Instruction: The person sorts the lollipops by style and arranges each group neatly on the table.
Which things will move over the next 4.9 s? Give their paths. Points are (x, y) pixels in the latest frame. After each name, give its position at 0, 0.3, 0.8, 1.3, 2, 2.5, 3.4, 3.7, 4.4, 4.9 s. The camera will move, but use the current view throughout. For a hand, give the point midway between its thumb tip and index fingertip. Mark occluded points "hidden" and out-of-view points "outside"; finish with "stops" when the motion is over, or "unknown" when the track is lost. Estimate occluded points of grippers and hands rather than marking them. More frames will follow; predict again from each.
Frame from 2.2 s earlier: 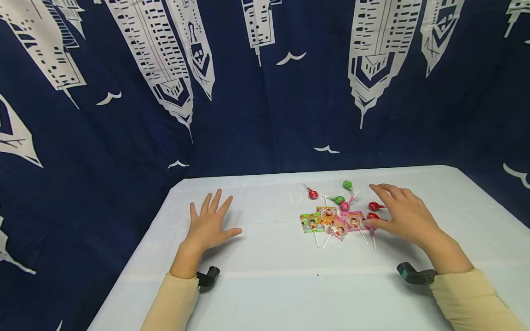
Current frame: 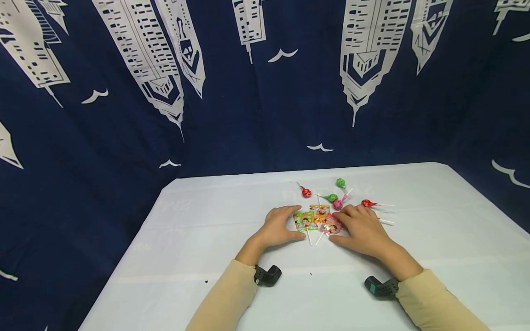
flat lollipop in green wrapper: (305, 221) (305, 221) (304, 220) (304, 221) (300, 213) (278, 205) (243, 204) (238, 206) stops
left hand: (308, 219) (308, 220) (310, 221) (310, 221) (305, 214) (284, 206) (249, 202) (243, 204) (241, 207) unknown

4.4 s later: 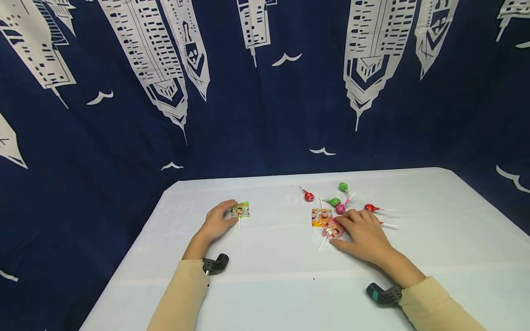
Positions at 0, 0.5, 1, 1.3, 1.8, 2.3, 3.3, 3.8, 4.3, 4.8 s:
flat lollipop in pink wrapper: (333, 230) (333, 230) (333, 230) (328, 229) (325, 231) (325, 230) (300, 215) (280, 205) (267, 206) (261, 208)
right hand: (340, 230) (340, 230) (340, 230) (339, 231) (332, 231) (332, 232) (305, 217) (285, 208) (272, 208) (266, 210)

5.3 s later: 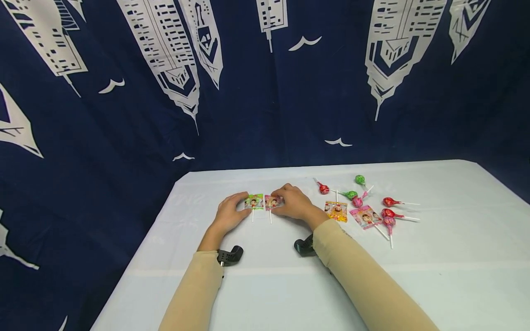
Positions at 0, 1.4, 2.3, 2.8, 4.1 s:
right hand: (278, 203) (278, 201) (280, 205) (294, 201) (355, 203)

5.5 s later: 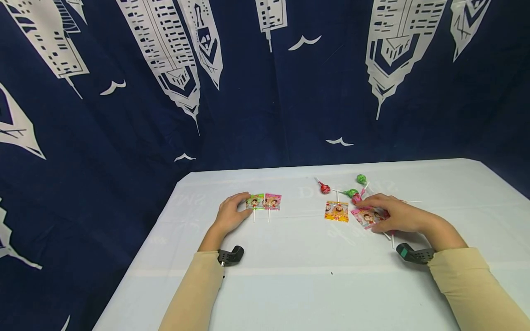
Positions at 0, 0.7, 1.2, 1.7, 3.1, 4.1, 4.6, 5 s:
flat lollipop in pink wrapper: (368, 217) (366, 216) (366, 216) (366, 215) (341, 205) (300, 201) (293, 202) (288, 202)
right hand: (368, 219) (367, 219) (366, 219) (366, 217) (344, 207) (303, 202) (296, 202) (292, 202)

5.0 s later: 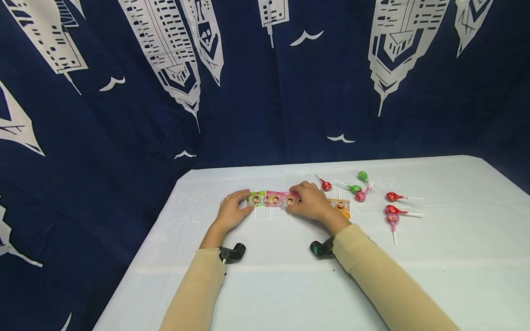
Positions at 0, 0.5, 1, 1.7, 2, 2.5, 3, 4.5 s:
right hand: (294, 199) (292, 199) (291, 198) (291, 197) (289, 200) (303, 203) (327, 197) (343, 208)

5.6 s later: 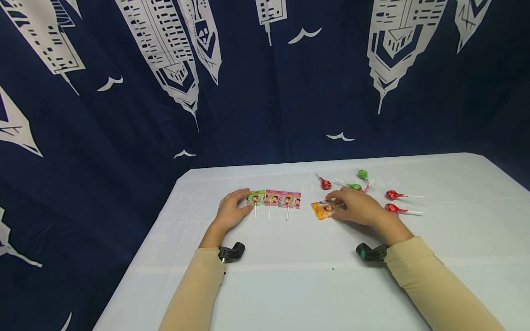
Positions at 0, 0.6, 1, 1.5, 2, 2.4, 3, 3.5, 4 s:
flat lollipop in orange wrapper: (324, 210) (322, 208) (324, 208) (321, 207) (316, 207) (310, 201) stops
right hand: (335, 209) (330, 205) (330, 207) (325, 206) (318, 208) (311, 202) (308, 200) (309, 197) (310, 195)

